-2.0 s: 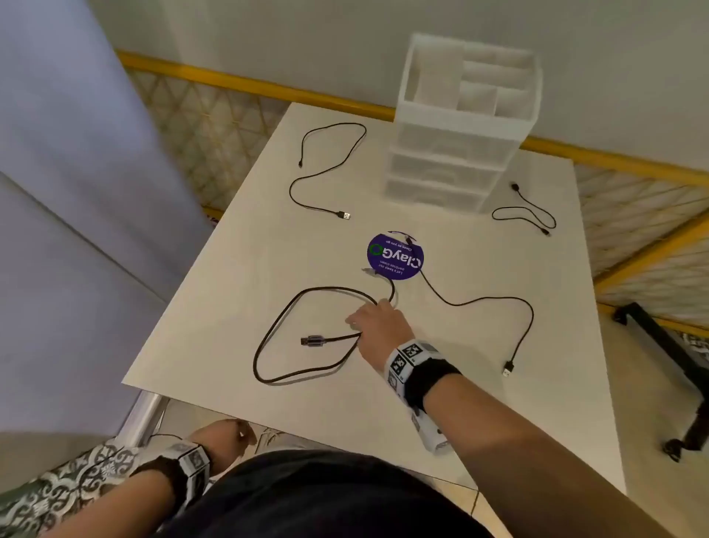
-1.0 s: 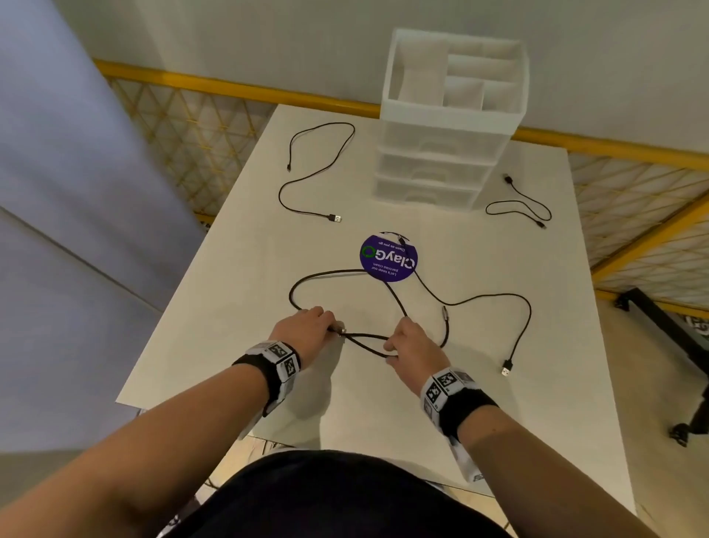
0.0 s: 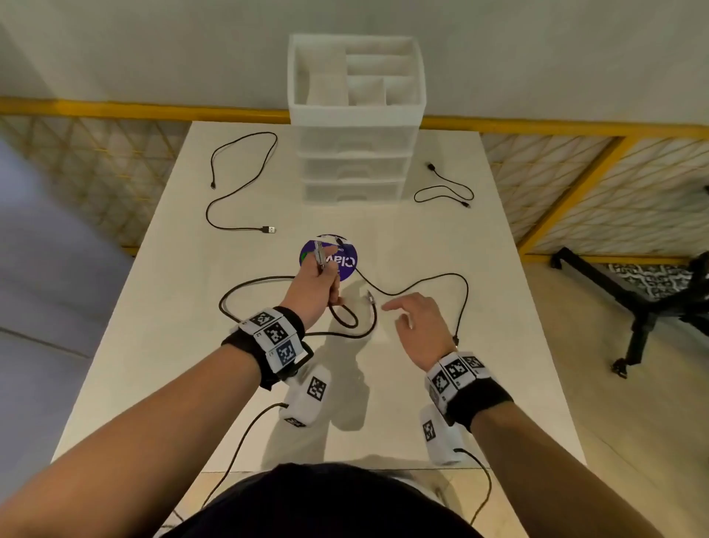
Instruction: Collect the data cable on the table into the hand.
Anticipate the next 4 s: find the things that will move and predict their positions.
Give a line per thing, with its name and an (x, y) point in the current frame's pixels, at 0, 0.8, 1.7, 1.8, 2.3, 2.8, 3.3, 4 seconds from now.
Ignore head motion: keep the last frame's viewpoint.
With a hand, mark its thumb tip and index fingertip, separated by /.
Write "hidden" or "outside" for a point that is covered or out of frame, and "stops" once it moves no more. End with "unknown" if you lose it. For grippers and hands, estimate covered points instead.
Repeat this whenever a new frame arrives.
thick black data cable: (225, 297) (234, 295) (258, 248) (262, 243) (258, 250) (267, 254) (250, 260) (202, 252)
thin black data cable: (427, 278) (370, 292) (363, 267) (364, 261) (370, 274) (368, 265) (345, 303) (295, 300)
short black data cable: (445, 191) (445, 191) (445, 191) (445, 191) (461, 181) (388, 266) (368, 215) (298, 301)
left hand: (333, 260)/(337, 250) (344, 283)/(356, 283) (380, 171)/(383, 182) (380, 170)/(383, 182) (397, 186)/(403, 202) (383, 183)/(393, 191) (355, 213)/(360, 224) (278, 199)/(282, 215)
right hand: (403, 318)/(382, 310) (381, 310)/(381, 308) (438, 180)/(430, 181) (443, 180)/(440, 172) (454, 193)/(454, 180) (396, 261)/(396, 262) (366, 191)/(352, 205) (272, 235)/(267, 246)

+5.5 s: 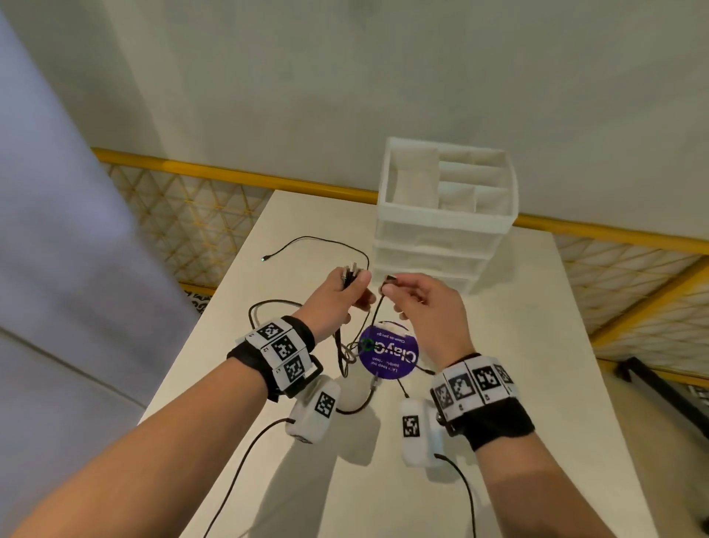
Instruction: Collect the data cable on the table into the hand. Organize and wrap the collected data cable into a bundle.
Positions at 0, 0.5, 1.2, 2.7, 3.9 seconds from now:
thick black data cable: (254, 308) (333, 320) (384, 292) (440, 238) (397, 174)
thin black data cable: (354, 249) (346, 254) (358, 314) hidden hidden
left hand: (367, 269)/(367, 276) (421, 280)/(441, 292) (366, 204)/(371, 214) (436, 269)/(445, 271) (406, 191)/(417, 227)
right hand: (385, 285)/(387, 276) (425, 278)/(420, 273) (414, 312)/(397, 320) (461, 219)/(461, 215) (413, 310)/(397, 324)

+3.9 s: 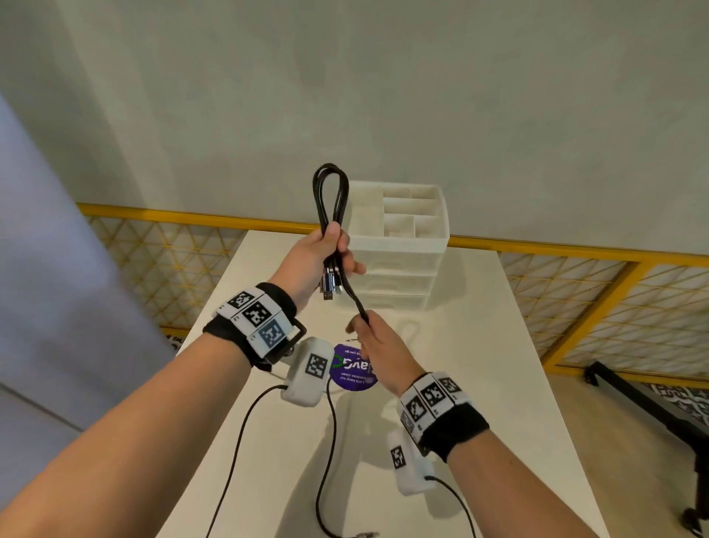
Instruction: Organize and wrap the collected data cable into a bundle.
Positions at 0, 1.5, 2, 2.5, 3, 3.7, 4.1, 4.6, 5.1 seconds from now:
thick black data cable: (331, 211) (388, 259) (374, 250) (396, 259) (337, 210) (368, 269) (362, 259) (379, 256) (396, 260)
left hand: (338, 223)/(346, 249) (379, 278)/(380, 278) (374, 265)/(374, 291) (389, 279)/(387, 308) (341, 222)/(348, 242) (366, 273)/(375, 283) (363, 265)/(361, 291) (376, 266)/(376, 292) (391, 284)/(379, 286)
right hand: (358, 317)/(347, 330) (415, 243)/(397, 228) (409, 262)/(385, 252) (383, 232)/(369, 255) (345, 320)/(326, 331) (371, 251)/(387, 268) (391, 251)/(397, 228) (409, 258)/(393, 240) (368, 251)/(381, 254)

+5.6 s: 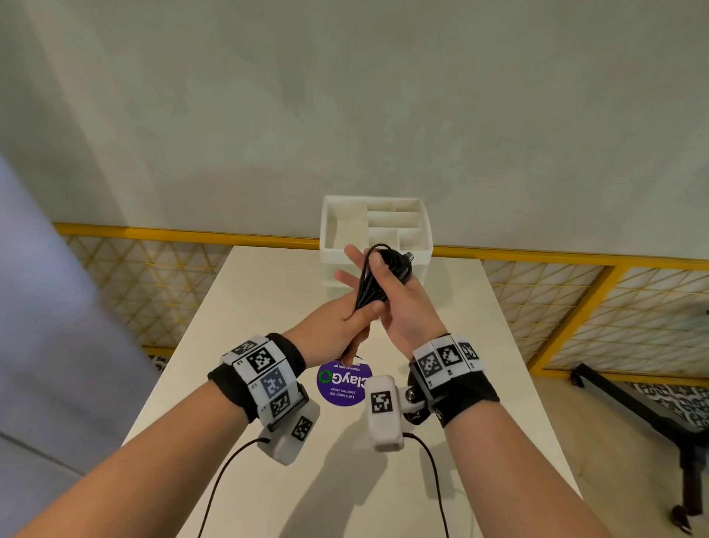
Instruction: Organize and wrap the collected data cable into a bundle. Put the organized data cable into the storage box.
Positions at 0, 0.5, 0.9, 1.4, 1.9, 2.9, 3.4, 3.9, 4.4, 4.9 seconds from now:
thick black data cable: (377, 280) (371, 281) (389, 289) (386, 300) (371, 299) (348, 283) (346, 292) (351, 300) (354, 283) (363, 279)
translucent plastic drawer: hidden hidden hidden (365, 295) (365, 295) (365, 295) (365, 295) (365, 295) (367, 286) (362, 279)
left hand: (385, 300)/(373, 320) (377, 311)/(377, 314) (352, 307)/(349, 301) (358, 276)/(350, 270) (336, 249)/(329, 249) (337, 247)/(332, 245) (337, 247)/(332, 246) (336, 248)/(332, 247) (336, 248)/(332, 247) (344, 292)/(329, 244)
right hand: (373, 257)/(361, 251) (357, 271)/(336, 284) (374, 262)/(370, 269) (381, 276)/(380, 287) (367, 275)/(367, 286) (337, 292)/(353, 287) (346, 308)/(348, 281) (363, 313)/(355, 297) (366, 288)/(359, 282) (383, 287)/(396, 248)

